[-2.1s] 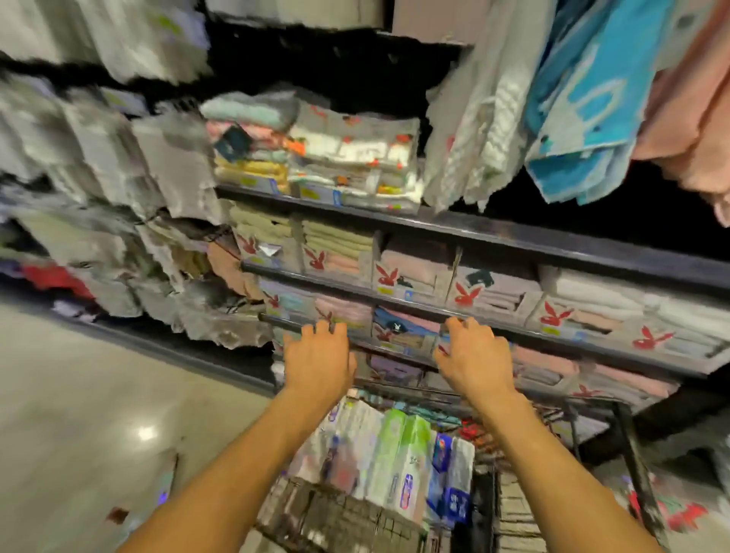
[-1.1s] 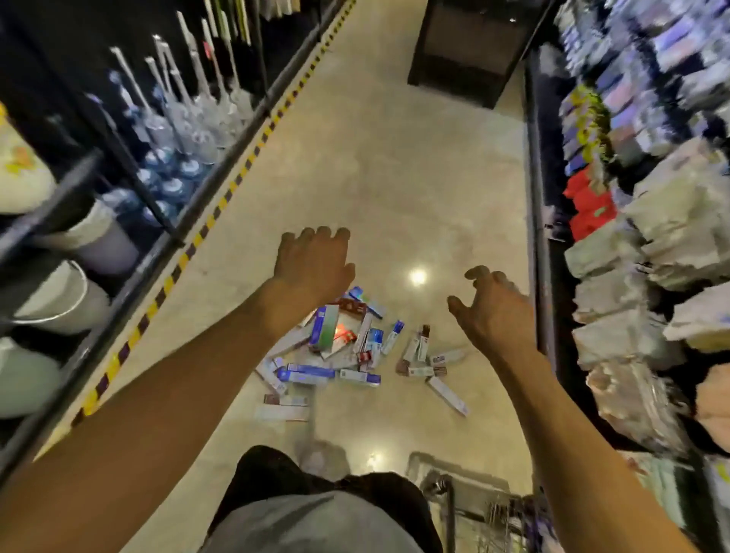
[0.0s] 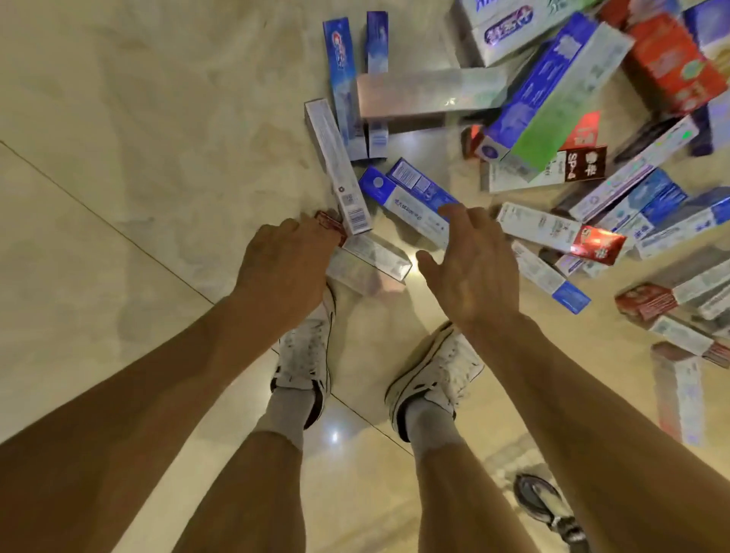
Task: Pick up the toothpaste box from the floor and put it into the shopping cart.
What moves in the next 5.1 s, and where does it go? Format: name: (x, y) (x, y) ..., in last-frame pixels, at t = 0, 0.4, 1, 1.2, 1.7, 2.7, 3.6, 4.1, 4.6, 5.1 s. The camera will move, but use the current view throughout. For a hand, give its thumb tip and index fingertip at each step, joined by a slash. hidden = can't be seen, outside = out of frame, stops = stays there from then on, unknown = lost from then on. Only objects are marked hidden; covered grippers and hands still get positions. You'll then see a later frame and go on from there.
pink and silver toothpaste box: (363, 274) (363, 274) (356, 271) (347, 270) hidden hidden hidden hidden outside outside
silver toothpaste box with blue end and round logo: (411, 211) (411, 211) (410, 209) (409, 207) hidden hidden hidden hidden outside outside
left hand: (314, 267)/(325, 240) (312, 265)/(327, 254) (317, 264)/(332, 243) (297, 271)/(314, 241) unknown
right hand: (420, 255)/(444, 212) (410, 236)/(435, 215) (423, 230)/(430, 211) (427, 235)/(437, 216) unknown

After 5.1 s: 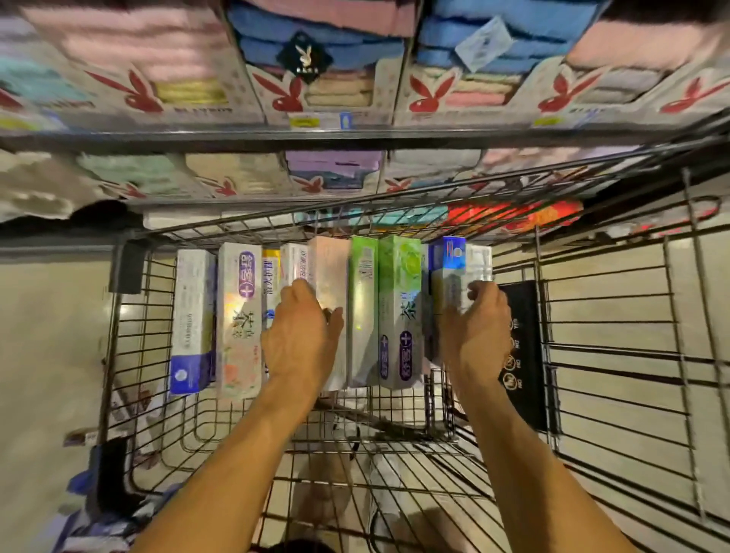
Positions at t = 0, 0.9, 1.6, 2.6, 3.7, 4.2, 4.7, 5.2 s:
white toothpaste box with blue end and barcode: (172, 523) (172, 523) (172, 523) (172, 523) (154, 540) outside hidden hidden

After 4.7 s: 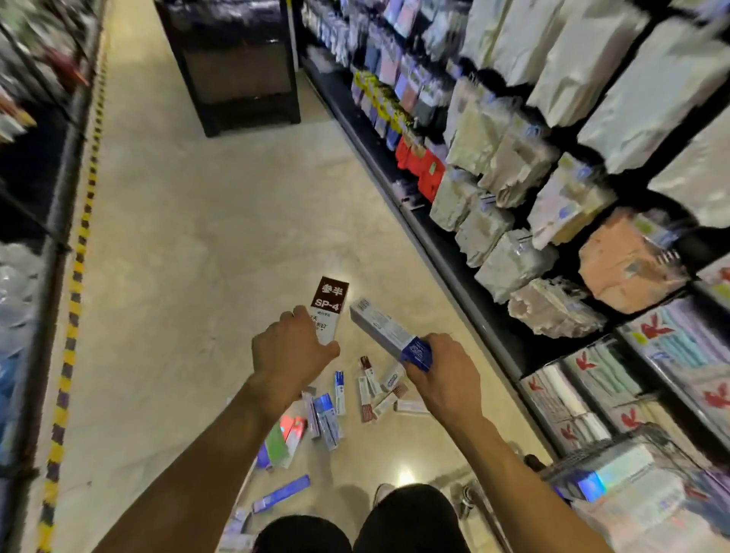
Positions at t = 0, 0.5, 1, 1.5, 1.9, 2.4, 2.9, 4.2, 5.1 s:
dark red and white SP-4 toothpaste box: (327, 312) (439, 331) outside outside outside (692, 531) (723, 552) hidden hidden
white toothpaste box with blue end and barcode: (391, 334) (542, 381) outside outside outside outside outside hidden hidden
left hand: (336, 341)/(305, 322) (439, 370)/(413, 333) outside outside outside outside/(673, 523) outside/(717, 523) outside/(700, 442) (401, 368)/(387, 344)
right hand: (402, 359)/(418, 350) (540, 426)/(572, 422) outside outside outside outside outside outside (483, 387)/(500, 356)

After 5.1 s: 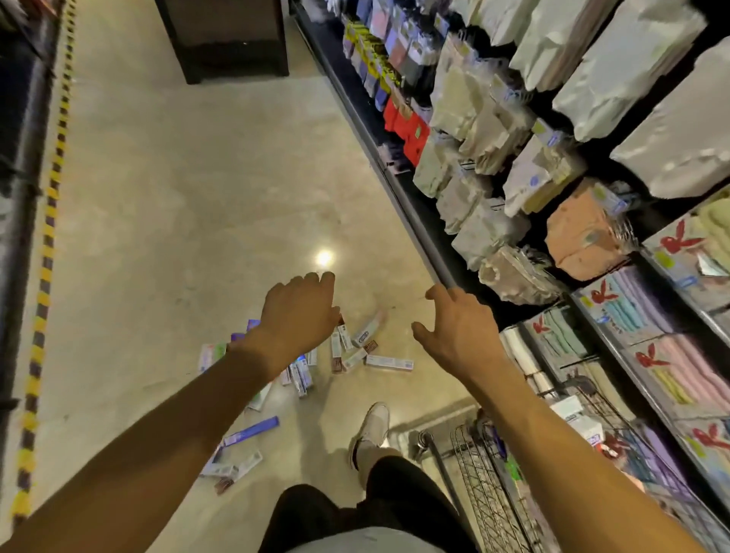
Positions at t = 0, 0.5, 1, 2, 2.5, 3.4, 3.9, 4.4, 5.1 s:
white toothpaste box with red end and barcode: (336, 350) (336, 350) (336, 350) (336, 338) (370, 258) (569, 315) (641, 414) (621, 414) (605, 426)
white and lilac toothpaste box: (390, 363) (390, 363) (390, 363) (379, 347) (414, 273) (638, 404) (718, 552) (667, 508) (635, 487)
left hand: (338, 302)/(328, 281) (346, 299)/(338, 292) (342, 340)/(336, 332) (342, 344)/(329, 334) (377, 275)/(360, 259) (555, 339)/(557, 307) (619, 440)/(614, 407) (600, 434)/(596, 410) (588, 435)/(589, 418)
right hand: (410, 321)/(430, 296) (381, 319)/(385, 300) (373, 355)/(379, 340) (386, 359)/(387, 351) (411, 291)/(421, 288) (613, 394)/(638, 425) (693, 534)/outside (646, 505)/(659, 527) (626, 484)/(639, 503)

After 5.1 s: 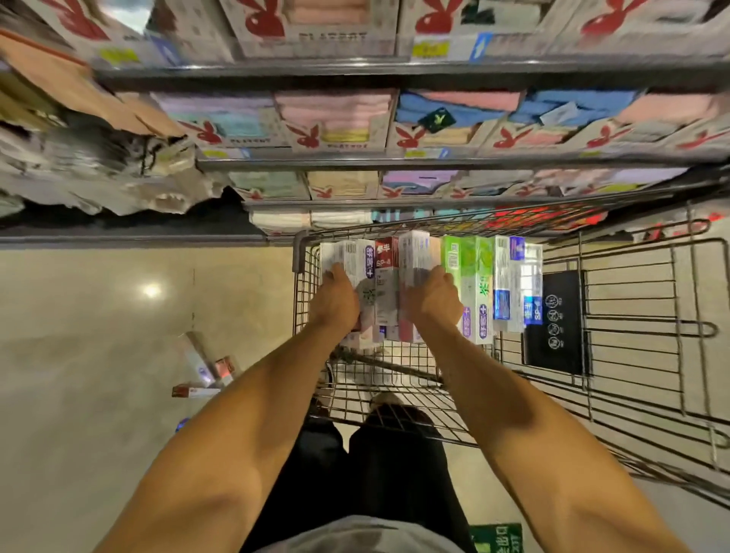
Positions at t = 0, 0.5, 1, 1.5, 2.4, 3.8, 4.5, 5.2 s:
green and silver toothpaste box: (207, 518) (207, 518) (207, 518) (207, 518) (207, 518) (176, 550) outside outside
left hand: (352, 289)/(339, 271) (308, 274)/(286, 248) outside outside outside outside outside outside
right hand: (409, 283)/(429, 279) (422, 255)/(443, 237) (19, 371)/(45, 272) outside outside outside/(181, 540) outside outside

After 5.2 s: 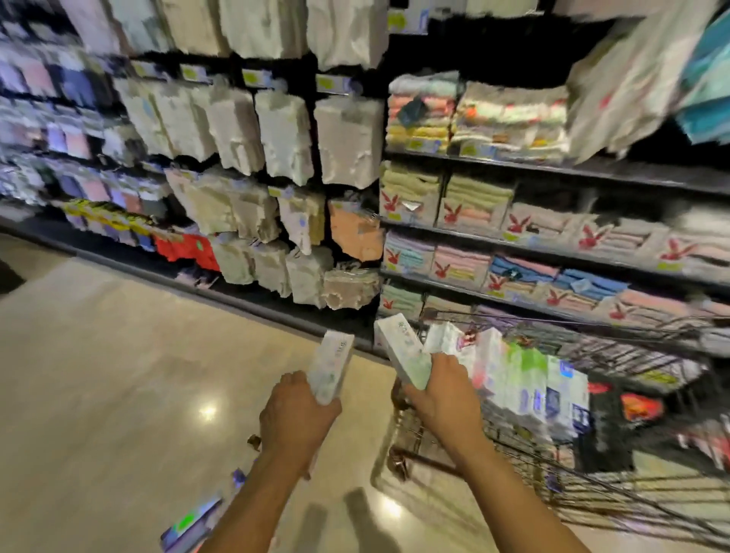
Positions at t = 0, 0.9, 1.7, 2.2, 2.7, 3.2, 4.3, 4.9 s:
pale iridescent toothpaste box: (328, 367) (488, 327) (477, 331) (508, 320) hidden hidden hidden hidden
green and silver toothpaste box: (404, 350) (566, 356) (529, 357) (561, 348) hidden hidden hidden hidden
left hand: (341, 400)/(314, 389) (502, 347)/(475, 334) (486, 343)/(469, 325) (508, 319)/(488, 304) (395, 358)/(363, 337) outside outside outside
right hand: (405, 382)/(428, 366) (553, 363)/(570, 377) (523, 361)/(543, 364) (559, 328)/(572, 319) (444, 341)/(444, 309) outside outside outside

